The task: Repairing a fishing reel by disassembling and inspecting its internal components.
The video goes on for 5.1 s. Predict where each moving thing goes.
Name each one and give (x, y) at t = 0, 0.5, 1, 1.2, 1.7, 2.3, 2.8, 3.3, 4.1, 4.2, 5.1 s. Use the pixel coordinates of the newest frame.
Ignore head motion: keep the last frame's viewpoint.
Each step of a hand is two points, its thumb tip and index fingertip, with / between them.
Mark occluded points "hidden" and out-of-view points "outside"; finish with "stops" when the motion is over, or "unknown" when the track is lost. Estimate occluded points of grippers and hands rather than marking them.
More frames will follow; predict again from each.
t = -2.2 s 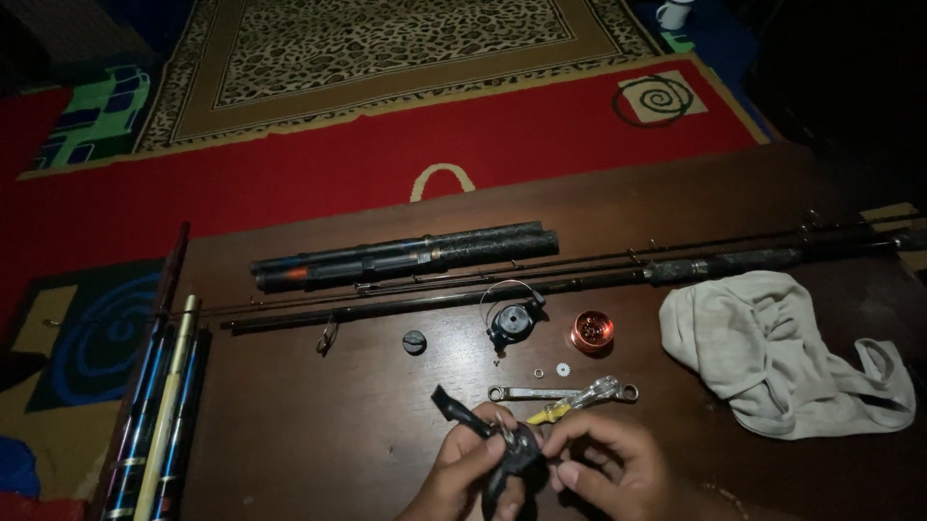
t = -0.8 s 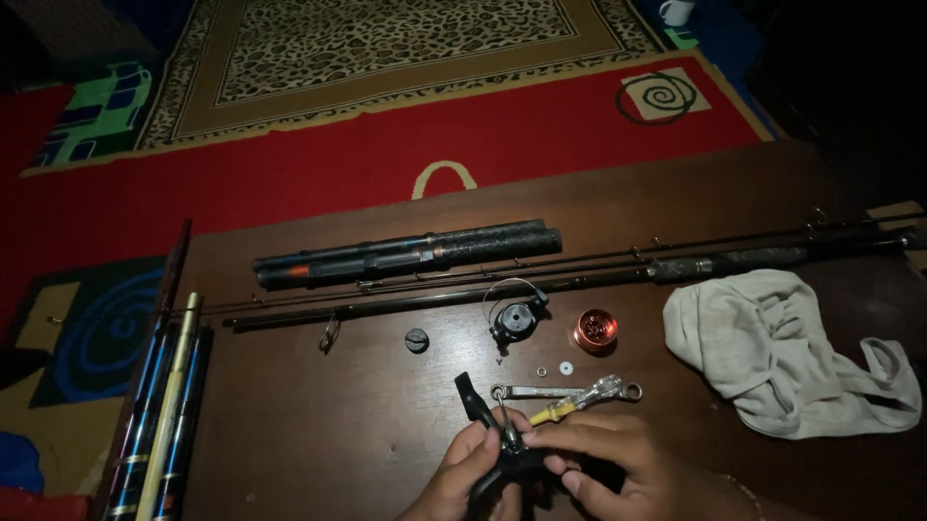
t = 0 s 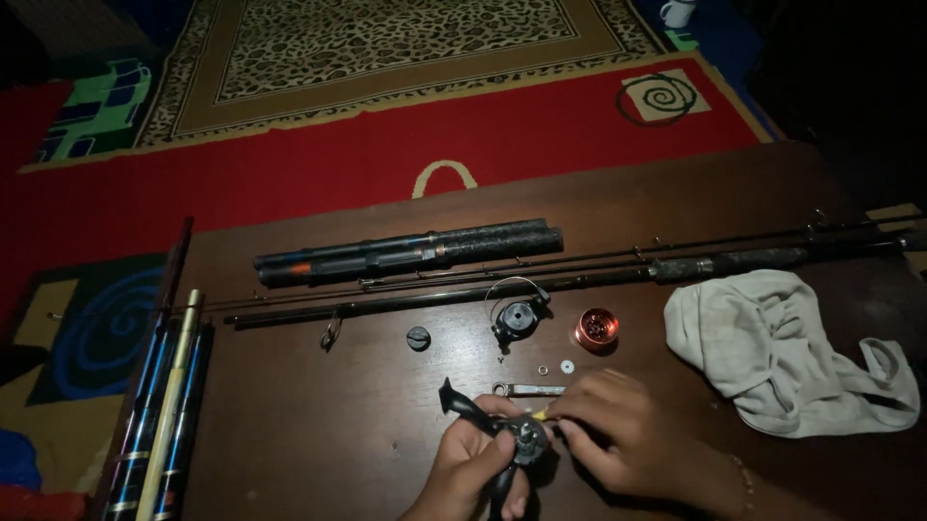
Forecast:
black fishing reel body: (521, 440) (525, 443) (522, 454) (522, 455) (528, 456) (533, 454) (479, 402) (487, 401) (487, 399) (488, 399) (504, 417)
small dark metal ring: hidden hidden hidden hidden hidden (613, 410) hidden hidden hidden hidden (550, 451)
small metal pawl: hidden hidden hidden hidden hidden hidden (539, 480) (539, 480) (539, 480) (540, 479) (564, 450)
left hand: (505, 439)/(515, 416) (518, 436)/(509, 410) (536, 461)/(528, 427) (538, 462)/(529, 428) (536, 461)/(531, 431) (528, 445)/(530, 428) (450, 379)/(476, 370) (452, 381)/(494, 377) (457, 380)/(490, 365) (457, 382)/(490, 364) (477, 396)/(506, 384)
right hand: (567, 431)/(550, 417) (571, 439)/(555, 409) (572, 463)/(551, 447) (572, 466)/(554, 449) (572, 467)/(559, 448) (623, 417)/(622, 400) (563, 456)/(548, 448) (568, 454)/(550, 442) (554, 486)/(554, 467) (547, 500)/(560, 480) (579, 463)/(580, 451)

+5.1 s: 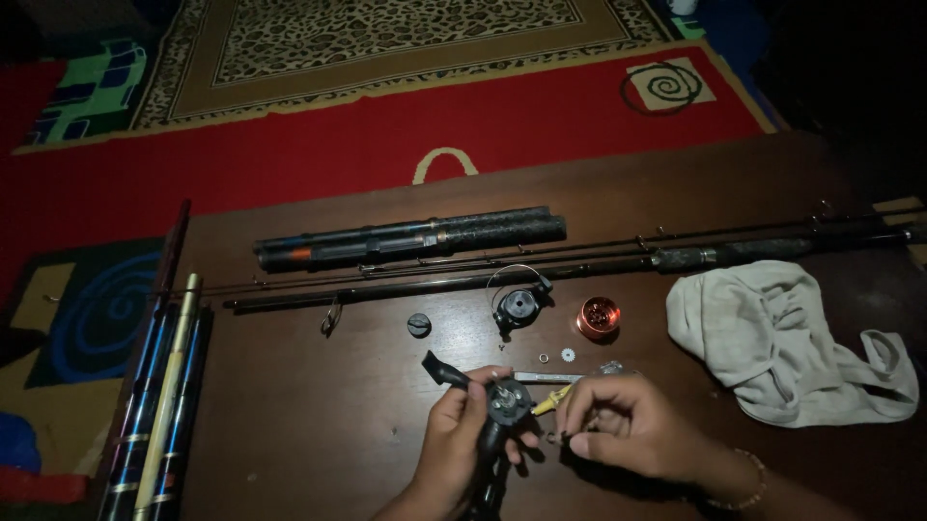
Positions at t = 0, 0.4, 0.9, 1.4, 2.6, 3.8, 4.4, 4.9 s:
black fishing reel body: (504, 405) (523, 421) (530, 426) (532, 427) (537, 431) (535, 424) (539, 428) (541, 437)
left hand: (478, 384)/(506, 372) (499, 399)/(525, 384) (502, 403)/(530, 388) (507, 402)/(532, 390) (515, 410)/(537, 397) (514, 418)/(531, 395) (516, 423)/(529, 400) (519, 422)/(532, 406)
right hand: (579, 451)/(580, 439) (582, 443)/(568, 427) (588, 444)/(580, 431) (583, 455)/(570, 429) (572, 441)/(564, 432) (569, 436)/(568, 417) stops

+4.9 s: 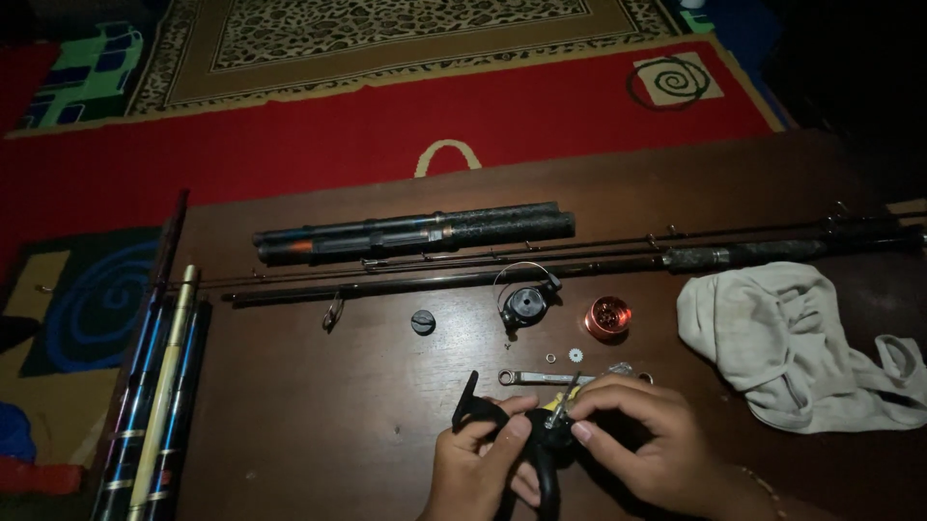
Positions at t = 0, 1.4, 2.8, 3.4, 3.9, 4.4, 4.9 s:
black fishing reel body: (546, 439) (556, 469) (554, 470) (556, 472) (555, 470) (561, 470) (567, 472)
left hand: (523, 423)/(535, 406) (555, 488)/(546, 447) (542, 483)/(540, 451) (554, 489)/(548, 452) (547, 484)/(547, 448) (537, 471)/(550, 447) (535, 475)/(552, 453)
right hand: (581, 434)/(575, 420) (600, 457)/(591, 443) (603, 462)/(589, 453) (606, 475)/(595, 468) (609, 469)/(595, 471) (626, 473)/(608, 477) (601, 484)/(590, 457)

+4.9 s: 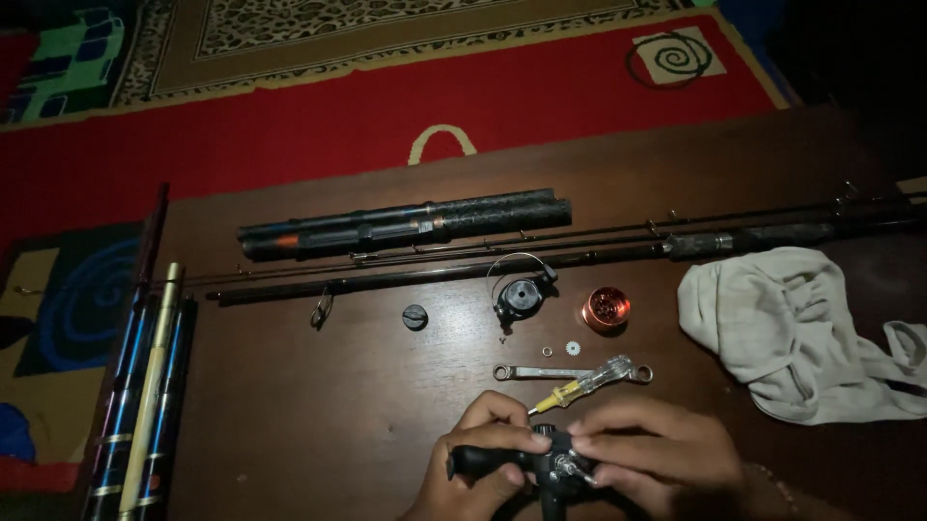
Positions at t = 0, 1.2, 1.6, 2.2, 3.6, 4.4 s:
left hand: (525, 471)/(543, 448) (519, 469)/(539, 443) (519, 470)/(542, 447) (518, 461)/(537, 439) (521, 444)/(541, 427) (510, 447)/(537, 440)
right hand: (592, 479)/(581, 452) (600, 482)/(572, 436) (594, 468)/(588, 429) (650, 508)/(591, 447) (598, 469)/(595, 454) (602, 483)/(597, 471)

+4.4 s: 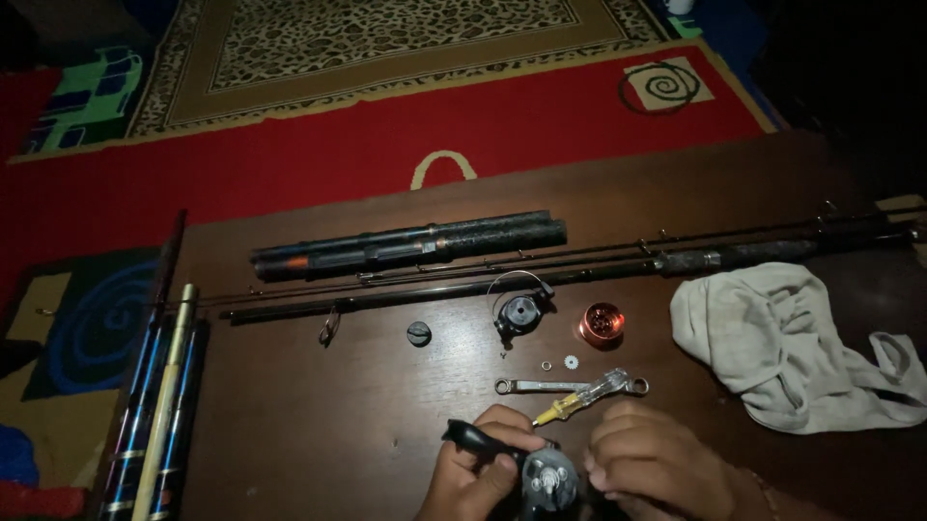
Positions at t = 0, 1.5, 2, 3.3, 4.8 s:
black fishing reel body: (546, 478) (554, 461) (547, 458) (543, 455) (549, 462)
left hand: (514, 457)/(541, 451) (526, 452)/(543, 437) (514, 455)/(532, 435) (516, 449)/(532, 432) (521, 451)/(541, 438)
right hand: (603, 492)/(599, 480) (584, 479)/(586, 468) (587, 481)/(576, 432) (581, 469)/(573, 452) (588, 461)/(580, 467)

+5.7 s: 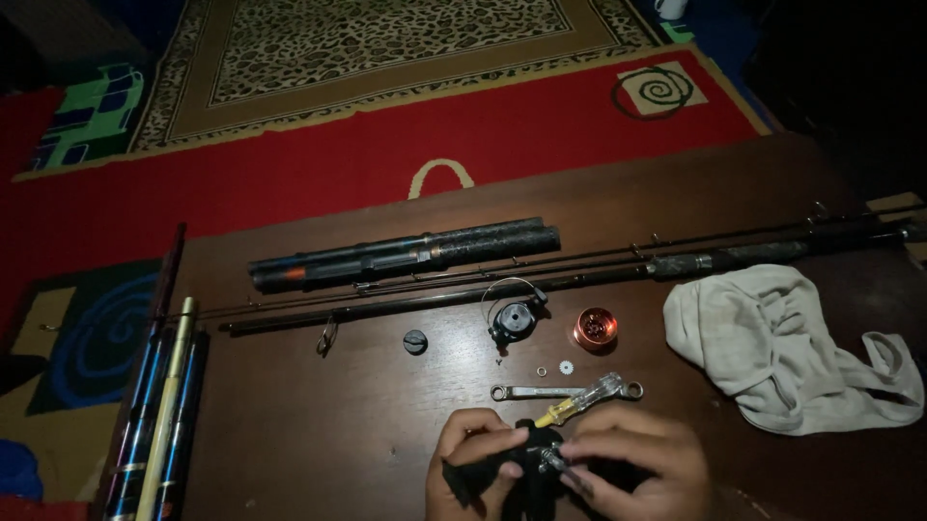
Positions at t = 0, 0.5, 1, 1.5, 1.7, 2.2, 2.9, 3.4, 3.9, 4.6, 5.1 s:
black fishing reel body: (536, 460) (543, 436) (540, 452) (544, 466) (543, 468) (548, 468) (548, 476) (556, 497) stops
left hand: (521, 462)/(524, 435) (530, 463)/(530, 425) (528, 475)/(527, 422) (538, 492)/(528, 462) (536, 489)/(527, 458) (533, 488)/(535, 447) (531, 487)/(536, 452) (536, 503)/(545, 473) (539, 509)/(548, 482) (536, 510)/(548, 484) (537, 507)/(544, 477)
right hand: (570, 480)/(564, 452) (586, 450)/(582, 418) (585, 481)/(592, 417) (582, 480)/(589, 433) (577, 476)/(584, 444) (580, 493)/(568, 449) (587, 490)/(567, 458) (583, 481)/(574, 475) (581, 479)/(573, 476) (591, 495)/(578, 480) (584, 486)/(581, 480)

